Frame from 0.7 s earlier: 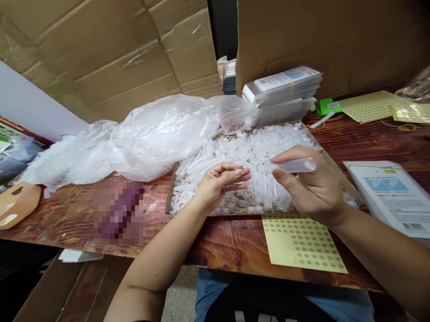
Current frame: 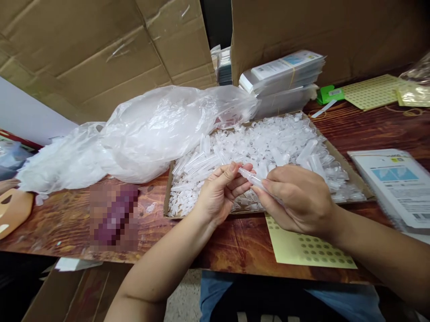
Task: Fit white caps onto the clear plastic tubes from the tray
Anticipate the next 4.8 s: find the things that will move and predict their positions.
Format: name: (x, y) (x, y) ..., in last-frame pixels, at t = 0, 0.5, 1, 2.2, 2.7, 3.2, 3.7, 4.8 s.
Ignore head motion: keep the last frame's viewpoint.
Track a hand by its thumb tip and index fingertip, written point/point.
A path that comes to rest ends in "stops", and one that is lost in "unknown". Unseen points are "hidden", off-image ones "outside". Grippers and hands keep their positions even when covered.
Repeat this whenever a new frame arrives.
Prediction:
clear plastic tube: (254, 180) (252, 181) (213, 167) (236, 177) (233, 175) (248, 172) (263, 138) hidden
left hand: (239, 163)/(238, 169) (245, 166)/(241, 172) (196, 142)/(209, 141) (247, 182)/(231, 177) (249, 181)/(232, 177) (241, 177)/(240, 182) (186, 192)/(188, 185) (210, 160)/(204, 160)
right hand: (257, 188)/(263, 200) (253, 193)/(256, 207) (231, 173)/(232, 172) (243, 167)/(259, 181) (242, 170)/(252, 175) (232, 160)/(262, 184) (247, 144)/(251, 134) (236, 152)/(235, 156)

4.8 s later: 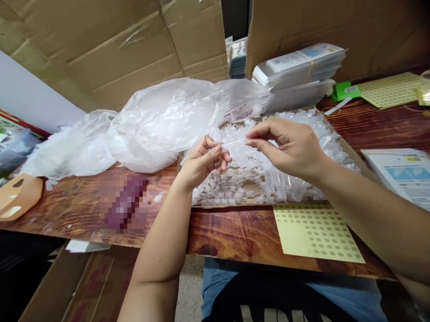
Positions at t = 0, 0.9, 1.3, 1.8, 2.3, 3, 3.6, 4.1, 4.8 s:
clear plastic tube: (234, 143) (237, 161) (221, 143) (239, 149) (241, 152) (251, 144) hidden hidden hidden
left hand: (225, 147)/(215, 149) (242, 159)/(226, 158) (229, 144)/(210, 149) (242, 149)/(220, 154) (250, 150)/(225, 156) (241, 163)/(230, 152) (212, 166)/(212, 161) (204, 158)/(203, 160) (233, 165)/(227, 167)
right hand: (250, 141)/(249, 145) (252, 164)/(264, 170) (251, 189)/(252, 192) (248, 150)/(245, 152) (247, 140)/(259, 155) (257, 129)/(275, 150) (232, 174)/(235, 179) (219, 185)/(217, 189) (244, 165)/(235, 166)

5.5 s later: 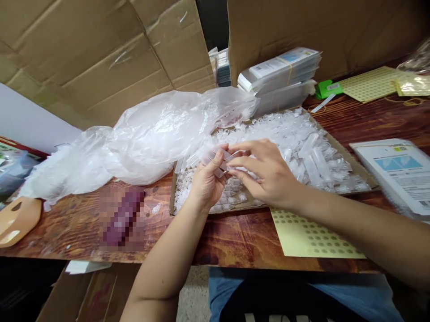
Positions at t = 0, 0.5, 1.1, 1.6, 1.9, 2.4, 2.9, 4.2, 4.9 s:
clear plastic tube: (226, 157) (237, 158) (247, 171) (221, 160) (206, 153) (224, 159) (233, 159) (239, 166) hidden
clear plastic tube: (212, 164) (221, 168) (237, 187) (213, 167) (198, 155) (213, 163) (219, 164) (221, 166) (194, 154)
left hand: (226, 148)/(227, 147) (241, 165)/(240, 169) (229, 186)/(252, 167) unknown
right hand: (235, 166)/(229, 168) (255, 152)/(246, 161) (258, 166)/(266, 175) (244, 189)/(243, 196) (245, 178)/(240, 182) (248, 151)/(240, 153) (241, 159)/(251, 163) (242, 168)/(245, 170) (264, 121)/(270, 124)

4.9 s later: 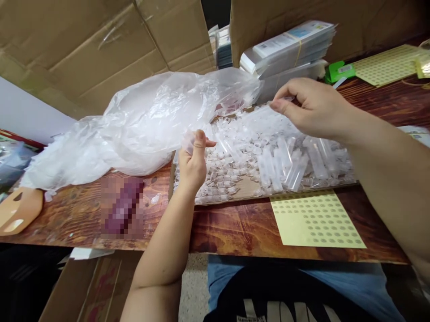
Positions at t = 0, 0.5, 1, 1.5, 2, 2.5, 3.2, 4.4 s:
clear plastic tube: (189, 143) (182, 143) (196, 154) (206, 151) (209, 155) (190, 147) (201, 146) (216, 150)
left hand: (200, 129)/(212, 148) (187, 123)/(186, 133) (191, 122)/(195, 140) (209, 129)/(209, 148) (214, 141)/(210, 155) (192, 122)/(188, 148) (195, 120)/(196, 145) (212, 127)/(208, 153)
right hand: (264, 107)/(271, 111) (220, 180)/(218, 186) (219, 181)/(219, 184) (224, 155)/(223, 162) (226, 155)/(221, 162) (248, 173)/(252, 178) (236, 173)/(230, 171) (231, 146)/(240, 154)

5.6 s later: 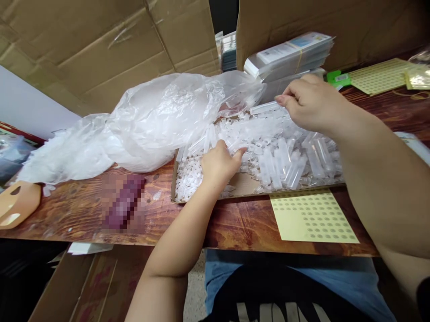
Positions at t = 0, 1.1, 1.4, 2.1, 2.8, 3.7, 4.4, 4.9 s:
clear plastic tube: hidden (180, 183) (187, 185) (210, 191) (218, 193) (201, 183) (202, 186) (209, 196)
clear plastic tube: hidden (175, 194) (179, 192) (208, 201) (214, 211) (192, 197) (192, 199) (205, 207)
left hand: (242, 148)/(227, 153) (186, 188)/(189, 180) (190, 191)/(194, 179) (205, 198)/(212, 185) (209, 199)/(219, 188) (203, 189)/(199, 186) (203, 192)/(200, 189) (214, 200)/(212, 196)

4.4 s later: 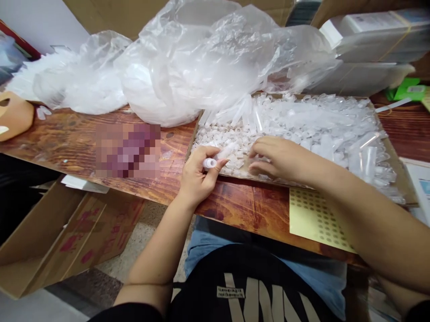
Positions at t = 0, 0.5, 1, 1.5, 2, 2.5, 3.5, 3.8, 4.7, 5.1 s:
clear plastic tube: (225, 153) (232, 165) (239, 165) (236, 166) (240, 164) (259, 134) hidden hidden hidden hidden
clear plastic tube: (210, 164) (223, 176) (222, 179) (226, 183) (219, 180) (248, 161) hidden hidden (249, 123) (255, 128)
left hand: (225, 160)/(221, 156) (234, 172)/(234, 166) (236, 173)/(233, 169) (237, 175)/(235, 168) (235, 173)/(232, 169) (251, 143)/(258, 138) (217, 104)/(219, 108) (223, 110)/(223, 115) (250, 122)/(244, 135) (253, 131)/(249, 140)
right hand: (251, 163)/(251, 163) (240, 162)/(241, 167) (251, 164)/(241, 166) (244, 163)/(252, 170) (239, 162)/(244, 170) (254, 123)/(269, 147) (229, 152)/(226, 154) (229, 151)/(223, 154) (258, 118)/(260, 120) (262, 125)/(267, 131)

